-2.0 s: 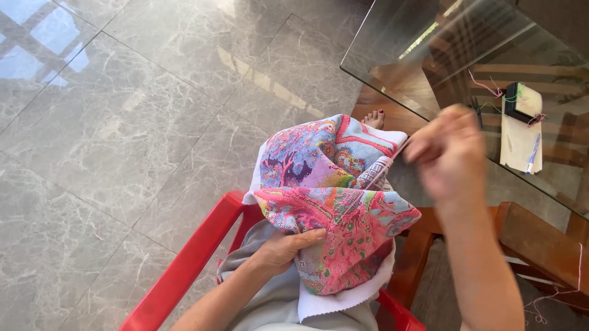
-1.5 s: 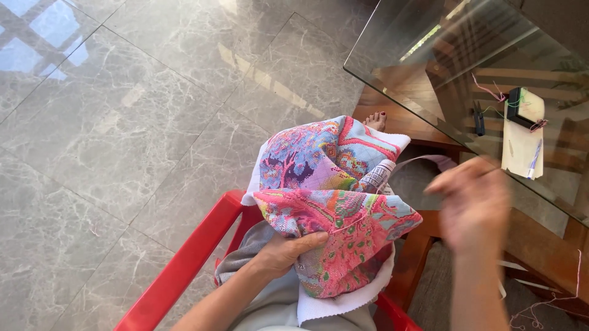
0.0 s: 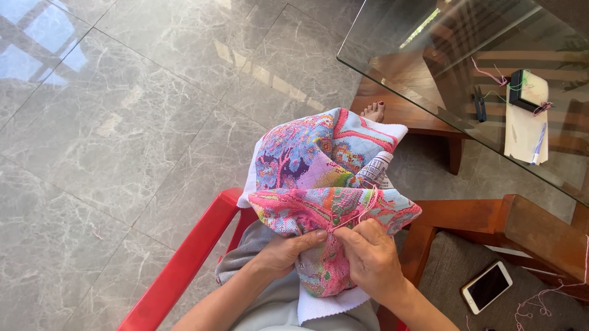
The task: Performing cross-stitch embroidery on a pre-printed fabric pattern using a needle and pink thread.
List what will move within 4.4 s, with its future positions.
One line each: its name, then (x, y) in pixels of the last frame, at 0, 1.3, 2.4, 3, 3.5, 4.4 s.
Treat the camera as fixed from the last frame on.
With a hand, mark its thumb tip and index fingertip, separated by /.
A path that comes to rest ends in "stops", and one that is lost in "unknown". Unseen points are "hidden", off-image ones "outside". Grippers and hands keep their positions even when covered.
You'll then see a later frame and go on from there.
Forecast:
left hand: (325, 235)/(332, 220) (330, 242)/(335, 227) (332, 240)/(337, 224) (331, 246)/(342, 233) (334, 239)/(337, 218) (335, 238)/(338, 221)
right hand: (344, 235)/(337, 229) (342, 240)/(344, 236) (354, 245)/(344, 237) (347, 245)/(340, 239) stops

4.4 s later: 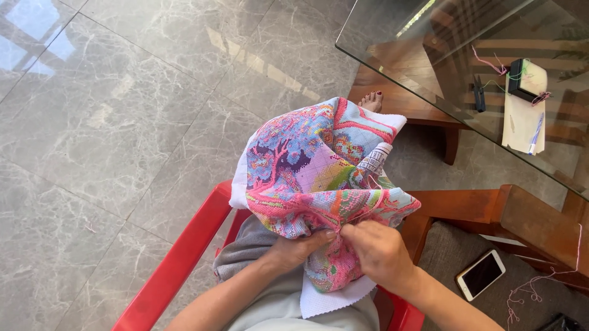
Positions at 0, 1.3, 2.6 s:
left hand: (334, 233)/(337, 216) (335, 237)/(343, 220) (334, 236)/(326, 237)
right hand: (346, 237)/(340, 232) (353, 239)/(345, 236) (340, 234)/(349, 224)

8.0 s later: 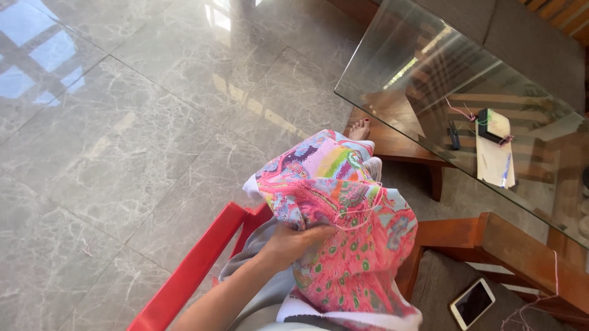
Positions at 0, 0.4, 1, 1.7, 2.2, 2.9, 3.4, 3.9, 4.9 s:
colorful cross-stitch fabric: (341, 219) (337, 217) (332, 210) stops
needle with pink thread: (339, 224) (339, 224) (346, 234) (380, 192) (455, 70) (352, 227) (353, 245) (353, 247) (359, 242)
left hand: (333, 229)/(329, 216) (342, 240)/(336, 233) (336, 250)/(325, 250) (339, 252)/(336, 236) (335, 252)/(337, 234) (341, 253)/(339, 237) (340, 253)/(325, 256) (336, 258)/(333, 254) (337, 259)/(334, 255)

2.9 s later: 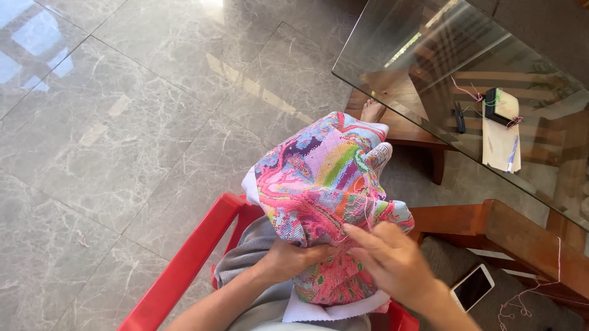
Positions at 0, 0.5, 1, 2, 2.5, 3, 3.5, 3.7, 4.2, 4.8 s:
needle with pink thread: (348, 232) (349, 250) (350, 250) (356, 246) (355, 245) (358, 242) (371, 242) (370, 248) stops
left hand: (337, 247)/(336, 230) (336, 245)/(322, 250) (333, 251)/(330, 246) (334, 251)/(331, 248) (334, 252)/(329, 253) (334, 251)/(328, 247) (325, 259)/(331, 251) (336, 252)/(332, 247) (340, 256)/(341, 242) (338, 255)/(334, 248)
right hand: (357, 247)/(354, 225) (342, 253)/(341, 254) (347, 256)/(347, 252) (350, 258)/(348, 249) (348, 257)/(347, 248) (349, 254)/(345, 246) (355, 253)/(350, 252) (355, 258)/(354, 257) (351, 263)/(353, 253) (357, 263)/(351, 252)

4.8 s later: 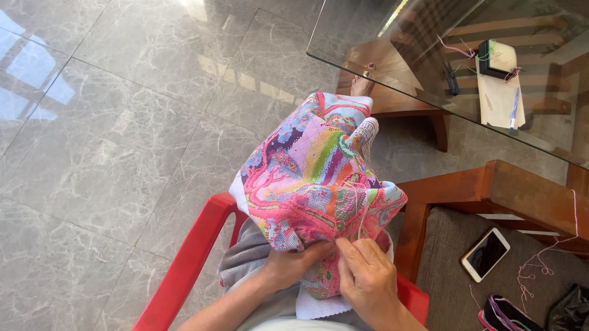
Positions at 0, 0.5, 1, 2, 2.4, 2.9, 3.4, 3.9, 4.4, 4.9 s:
right hand: (347, 249)/(339, 239) (339, 243)/(338, 239) (335, 243)/(335, 239) (336, 242)/(334, 241) (336, 243)/(336, 241) (336, 243)/(335, 240) (339, 242)/(337, 240) (337, 240)/(335, 239) (338, 241)/(336, 239) (343, 242)/(342, 240)

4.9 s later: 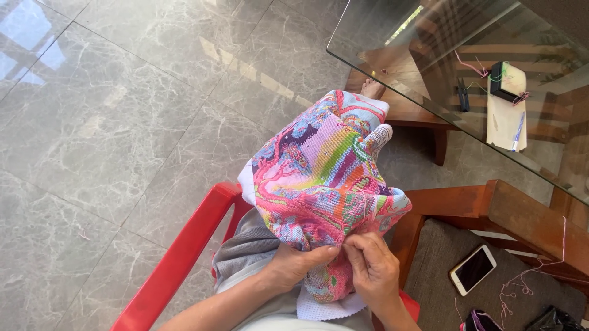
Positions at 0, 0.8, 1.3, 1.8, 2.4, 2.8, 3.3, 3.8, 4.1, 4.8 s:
needle with pink thread: (343, 242) (335, 241) hidden hidden (337, 241) (335, 239) (335, 239) (335, 234) (335, 232) (343, 233)
left hand: (335, 247)/(331, 228) (337, 252)/(333, 236) (327, 234)/(328, 217) (332, 244)/(331, 218) (330, 243)/(329, 227) (329, 243)/(327, 229) (330, 243)/(328, 227) (326, 237)/(323, 227) (326, 234)/(331, 220) (330, 240)/(334, 226)
right hand: (348, 244)/(348, 243) (340, 248)/(335, 240) (389, 330)/(362, 312) outside/(396, 299) (344, 252)/(342, 243) (346, 248)/(341, 238) (347, 245)/(339, 236) (345, 240)/(340, 234) (346, 234)/(338, 232) (351, 235)/(349, 229)

